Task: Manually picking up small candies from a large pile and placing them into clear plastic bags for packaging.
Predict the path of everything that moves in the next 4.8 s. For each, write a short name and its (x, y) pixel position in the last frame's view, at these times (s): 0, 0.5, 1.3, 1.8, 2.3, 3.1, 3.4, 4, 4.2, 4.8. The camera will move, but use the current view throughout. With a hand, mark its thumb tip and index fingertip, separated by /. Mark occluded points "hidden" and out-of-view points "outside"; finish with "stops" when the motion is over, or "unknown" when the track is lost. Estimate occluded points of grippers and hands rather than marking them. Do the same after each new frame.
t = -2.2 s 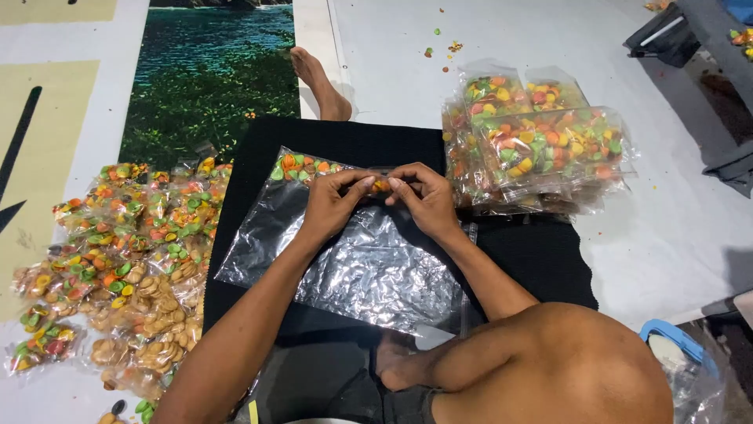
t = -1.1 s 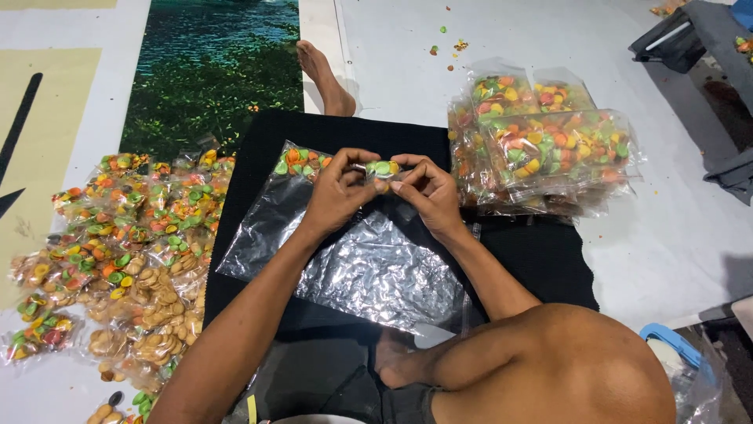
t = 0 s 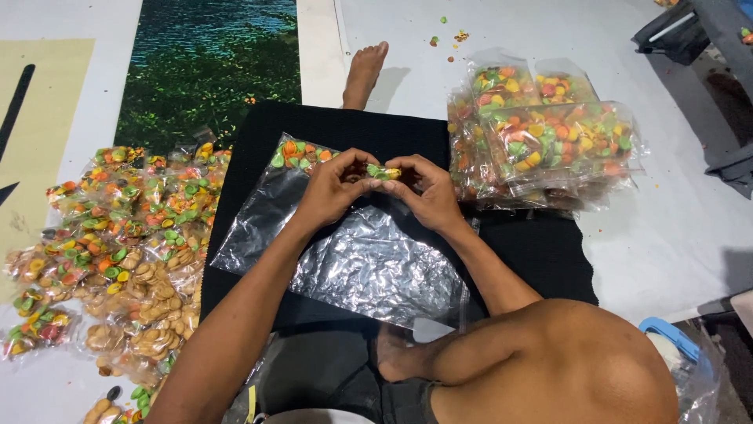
large clear plastic bag: (347, 243) (347, 243) (347, 243) (347, 242) (336, 244) (330, 226) (330, 224) (328, 229) (326, 233) (333, 235)
small packet of mostly orange candies: (384, 173) (385, 183) (386, 167) (404, 185) (457, 251) (469, 265) (453, 276) (384, 233) (343, 224) (308, 199)
left hand: (378, 184)/(378, 164) (383, 192)/(381, 177) (380, 185)/(375, 155) (333, 214)/(324, 180) (310, 234)/(295, 198) (405, 282)/(395, 289) (402, 274)/(399, 280) (410, 264)/(410, 270) (411, 259)/(412, 266) (414, 266)/(411, 272)
right hand: (386, 182)/(386, 164) (387, 188)/(385, 177) (393, 176)/(411, 131) (406, 192)/(408, 167) (470, 257)/(467, 243) (481, 271)/(480, 258) (465, 279)/(461, 265) (401, 253)/(384, 226) (371, 271)/(349, 213) (341, 254)/(319, 200)

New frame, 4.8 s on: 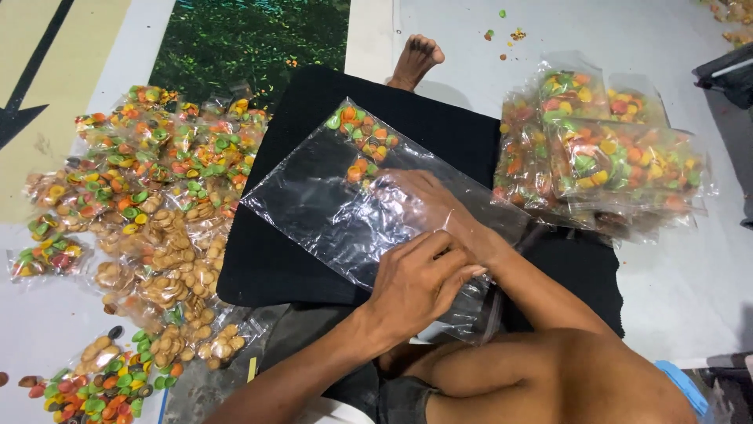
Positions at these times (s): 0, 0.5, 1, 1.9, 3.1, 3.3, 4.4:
large clear plastic bag: (379, 214) (384, 209) (393, 211) (390, 226) (407, 234) stops
small packet of mostly orange candies: (361, 173) (338, 150) (338, 142) (328, 162) stops
left hand: (475, 262)/(468, 268) (486, 268)/(475, 271) (487, 268)/(475, 260) (355, 225)/(323, 173) (135, 216)/(124, 202) (122, 188)/(118, 174) (147, 150)/(134, 137)
right hand: (383, 235)/(371, 176) (360, 210)/(340, 169) (353, 204)/(337, 160) (451, 262)/(442, 212) (536, 243)/(536, 233) (540, 245)/(541, 233) (541, 244)/(542, 231)

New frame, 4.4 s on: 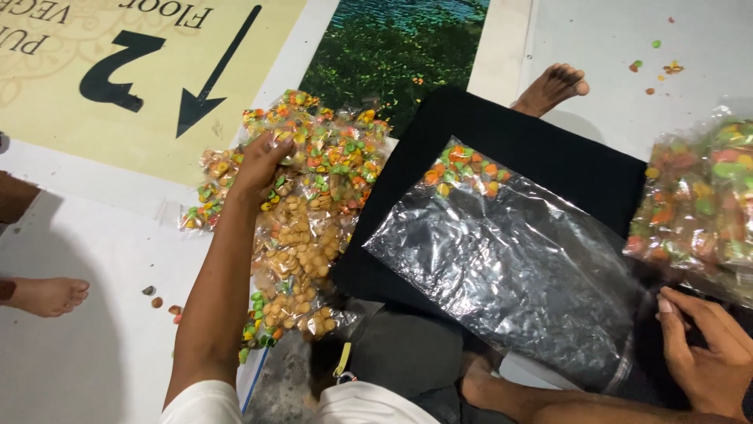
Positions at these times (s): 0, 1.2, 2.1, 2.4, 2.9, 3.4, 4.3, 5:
large clear plastic bag: (508, 261) (508, 261) (508, 261) (508, 261) (497, 233) (503, 219) (484, 214) (501, 220)
small packet of yellow, orange and green candies: (282, 141) (555, 197) (557, 183) (573, 182) (574, 185) (595, 182) (621, 296) (591, 316)
left hand: (288, 142)/(280, 130) (533, 162)/(537, 165) (554, 205)/(540, 199) (536, 207)/(534, 175) (461, 211)/(453, 164) (497, 324)/(493, 298) (510, 317)/(499, 297) (539, 295)/(532, 296)
right hand: (667, 307)/(671, 292) (570, 205)/(573, 196) (545, 208)/(568, 177) (576, 201)/(586, 181) (574, 201)/(588, 185) (593, 204)/(609, 187) (629, 319)/(637, 294) (611, 334)/(618, 301)

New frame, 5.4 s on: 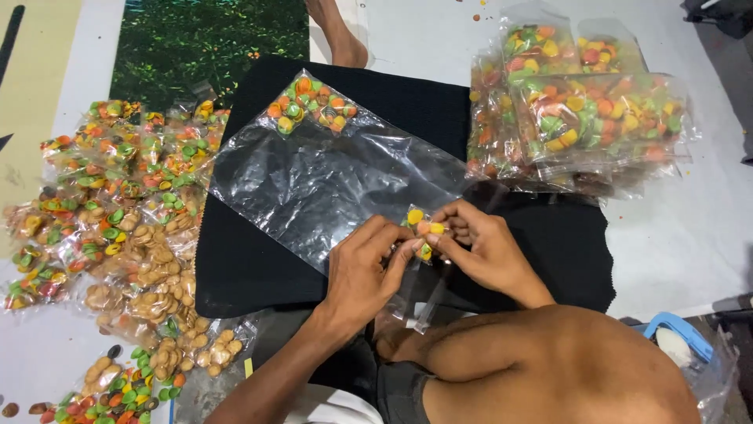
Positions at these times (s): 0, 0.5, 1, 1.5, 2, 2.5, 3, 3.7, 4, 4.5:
large clear plastic bag: (341, 194) (339, 198) (342, 190) (337, 191) (333, 190) (332, 200) (341, 205) (364, 215) (365, 212) (382, 200)
small packet of yellow, orange and green candies: (424, 232) (353, 213) (316, 202) (272, 167) (265, 144) (263, 145) (278, 149) (290, 166) (255, 164) (255, 164)
left hand: (416, 242)/(413, 243) (431, 263)/(416, 249) (377, 299)/(377, 290) (383, 291)/(379, 290) (387, 289)/(384, 289) (393, 293)/(393, 292) (398, 306)/(401, 304) (326, 223)/(298, 170) (331, 221)/(302, 167) (333, 208)/(308, 154)
right hand: (434, 238)/(433, 223) (414, 231)/(402, 212) (386, 245)/(372, 209) (346, 212)/(332, 172) (330, 196)/(312, 161) (315, 196)/(296, 155) (322, 204)/(305, 155) (343, 227)/(320, 185) (361, 237)/(336, 192) (518, 240)/(500, 210)

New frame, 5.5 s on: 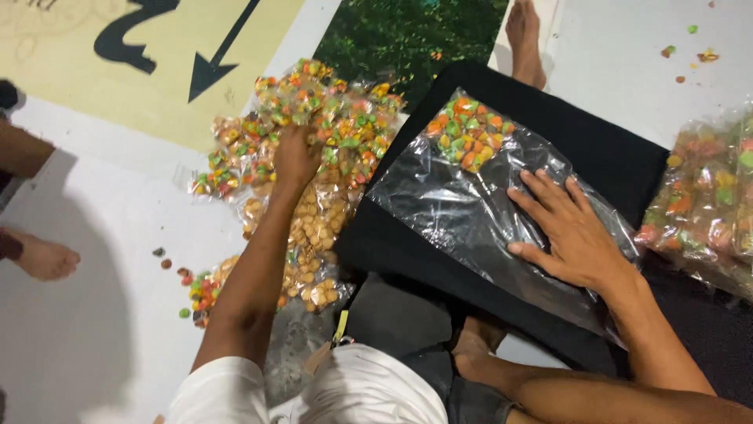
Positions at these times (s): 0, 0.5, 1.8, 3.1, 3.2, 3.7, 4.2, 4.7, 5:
small packet of mostly green candies: hidden hidden (305, 124) (568, 194) (570, 192) (584, 170) (579, 173) (569, 185) (569, 187)
left hand: (321, 145)/(315, 132) (293, 157)/(314, 121) (317, 133)/(320, 132) (560, 189)/(570, 180) (560, 186)/(568, 181) (565, 190)/(558, 183) (563, 193)/(555, 179) (561, 193)/(572, 150) (556, 196)/(567, 180)
right hand: (513, 249)/(514, 191) (507, 254)/(511, 192) (504, 258)/(507, 199) (587, 185)/(582, 179) (588, 186)/(583, 178) (588, 185)/(585, 184) (575, 195)/(581, 197) (576, 191)/(581, 173) (573, 192)/(584, 172)

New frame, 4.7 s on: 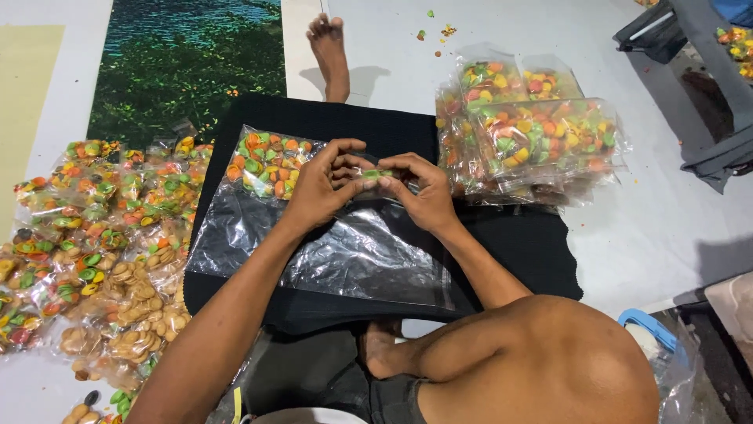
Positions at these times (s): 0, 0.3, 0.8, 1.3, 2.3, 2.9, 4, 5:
large clear plastic bag: (322, 224) (322, 224) (322, 224) (322, 224) (325, 220) (320, 224) (312, 219) (300, 219)
small packet of mostly green candies: (374, 175) (374, 177) (369, 174) (367, 169) (461, 205) (465, 255) (401, 261) (279, 231)
left hand: (371, 184)/(363, 145) (369, 187)/(371, 171) (342, 143)/(348, 133) (371, 185)/(368, 153) (324, 262)/(303, 216) (417, 297)/(392, 278) (410, 280)/(409, 279) (396, 287)/(391, 285)
right hand: (380, 178)/(377, 162) (378, 180)/(378, 161) (385, 179)/(383, 180) (384, 179)/(393, 140) (480, 221)/(484, 209) (476, 258)/(475, 248) (415, 276)/(402, 267) (317, 258)/(285, 230)

